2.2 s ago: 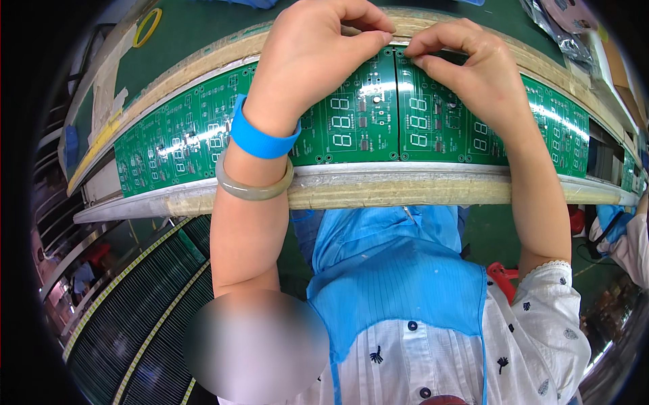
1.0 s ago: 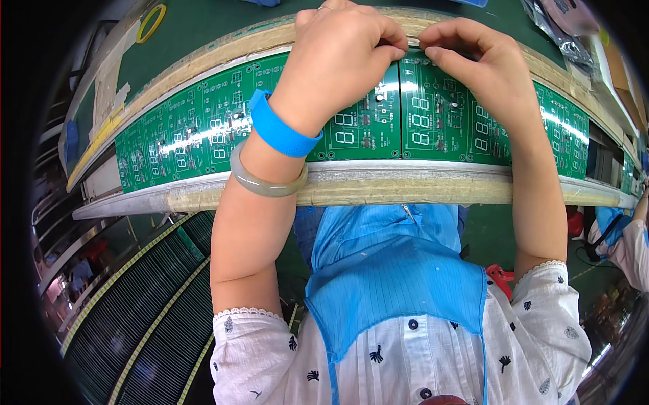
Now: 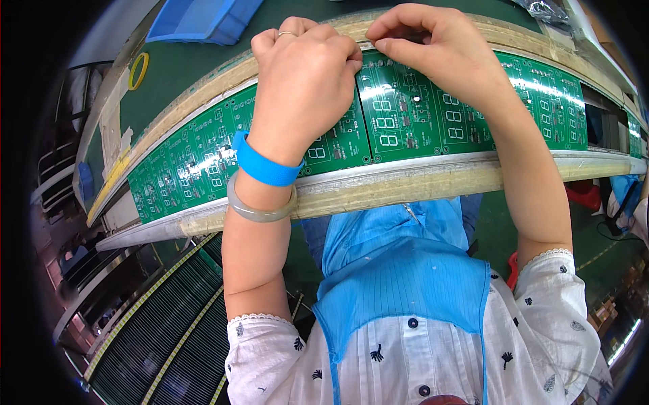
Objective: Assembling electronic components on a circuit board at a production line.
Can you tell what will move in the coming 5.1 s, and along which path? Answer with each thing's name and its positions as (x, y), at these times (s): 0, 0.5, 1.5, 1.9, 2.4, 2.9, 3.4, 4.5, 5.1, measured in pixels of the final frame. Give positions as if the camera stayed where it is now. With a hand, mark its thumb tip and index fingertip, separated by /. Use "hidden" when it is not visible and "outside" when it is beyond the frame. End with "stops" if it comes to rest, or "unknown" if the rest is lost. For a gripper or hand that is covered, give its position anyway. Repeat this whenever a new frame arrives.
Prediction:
green circuit board panel: (223, 144) (223, 144) (274, 127) (294, 120) stops
green circuit board panel: (512, 103) (512, 103) (544, 100) (572, 108) stops
narrow green circuit board: (137, 198) (137, 198) (137, 198) (138, 194) (158, 179) (154, 184) stops
left hand: (351, 61)/(349, 59) (319, 54)/(316, 50) (214, 171)/(189, 172) (148, 195)/(146, 204) (171, 190)/(166, 195) (261, 37)/(252, 12) outside outside (409, 32)/(406, 23)
right hand: (384, 44)/(378, 40) (393, 49)/(383, 37) (464, 135)/(470, 81) (502, 118)/(518, 83) outside outside outside (456, 23)/(447, 13) (443, 53)/(433, 36)

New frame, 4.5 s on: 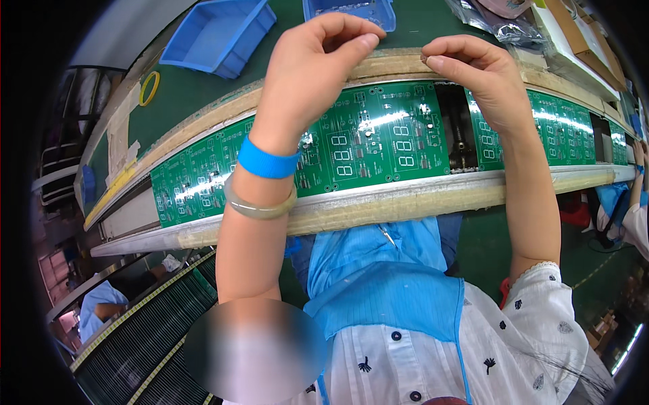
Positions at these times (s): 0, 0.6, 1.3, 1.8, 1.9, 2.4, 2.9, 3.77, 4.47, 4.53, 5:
left hand: (373, 39)/(379, 34) (394, 72)/(393, 63) (394, 77)/(393, 67) (403, 84)/(405, 72) (403, 88)/(408, 75) (405, 89)/(411, 80) (408, 89)/(409, 77) (341, 11)/(343, 12) outside outside (364, 49)/(373, 42)
right hand: (438, 61)/(430, 51) (426, 89)/(417, 73) (427, 90)/(419, 72) (428, 90)/(414, 66) (428, 89)/(415, 63) (427, 88)/(417, 60) (431, 82)/(420, 56) (381, 14)/(377, 13) outside outside (416, 48)/(403, 40)

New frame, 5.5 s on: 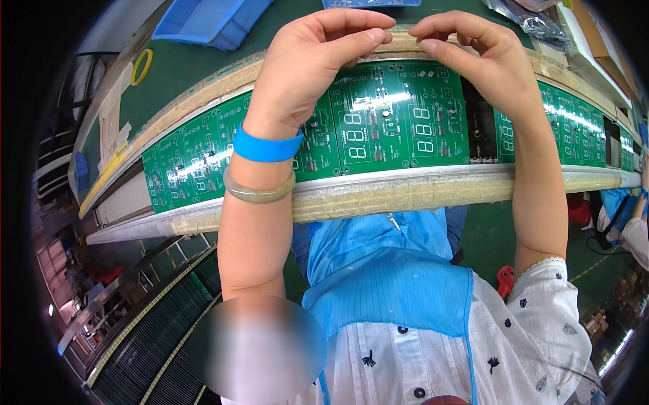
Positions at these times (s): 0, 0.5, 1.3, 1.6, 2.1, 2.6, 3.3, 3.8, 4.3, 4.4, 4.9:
left hand: (374, 33)/(380, 24) (381, 41)/(386, 35) (389, 42)/(390, 32) (390, 42)/(392, 34) (400, 63)/(406, 52) (401, 72)/(406, 59) (404, 73)/(407, 60) (382, 2)/outside outside outside outside
right hand: (429, 47)/(416, 34) (430, 68)/(407, 49) (433, 68)/(409, 46) (430, 69)/(409, 48) (425, 59)/(418, 37) (431, 54)/(427, 41) (431, 53)/(428, 41) outside outside outside outside

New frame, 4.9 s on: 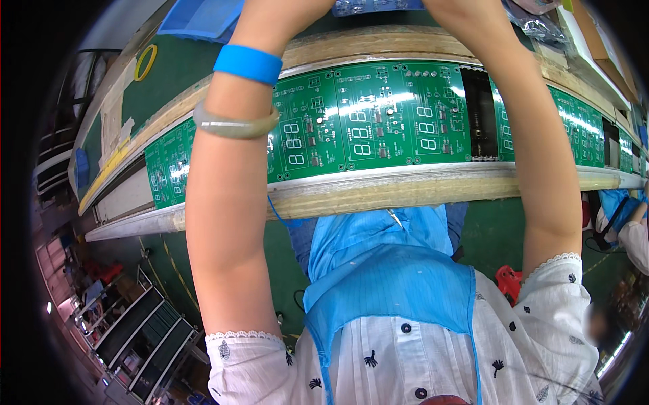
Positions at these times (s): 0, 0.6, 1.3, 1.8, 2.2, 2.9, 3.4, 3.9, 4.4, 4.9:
left hand: outside (342, 46)/(346, 38) (339, 51)/(341, 45) (337, 51)/(339, 44) (338, 49)/(340, 41) (348, 58)/(345, 50) (352, 72)/(355, 63) stops
right hand: outside (392, 51)/(380, 37) (384, 57)/(374, 40) (383, 68)/(368, 47) (382, 68)/(367, 46) (374, 64)/(372, 39) (382, 56)/(382, 33) stops

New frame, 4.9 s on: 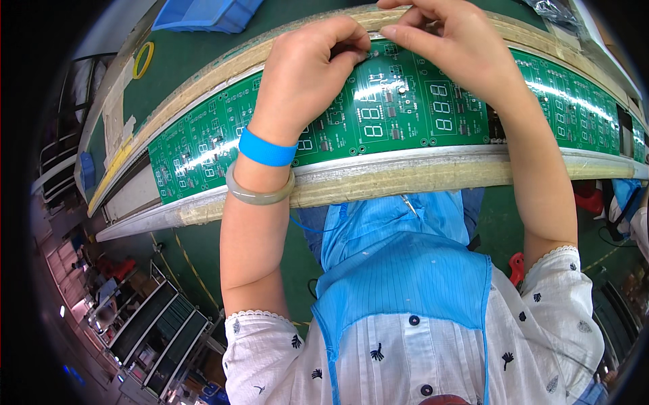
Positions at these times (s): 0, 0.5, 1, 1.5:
left hand: (358, 53)/(364, 43) (362, 0)/outside outside outside
right hand: (393, 30)/(391, 10) outside outside outside

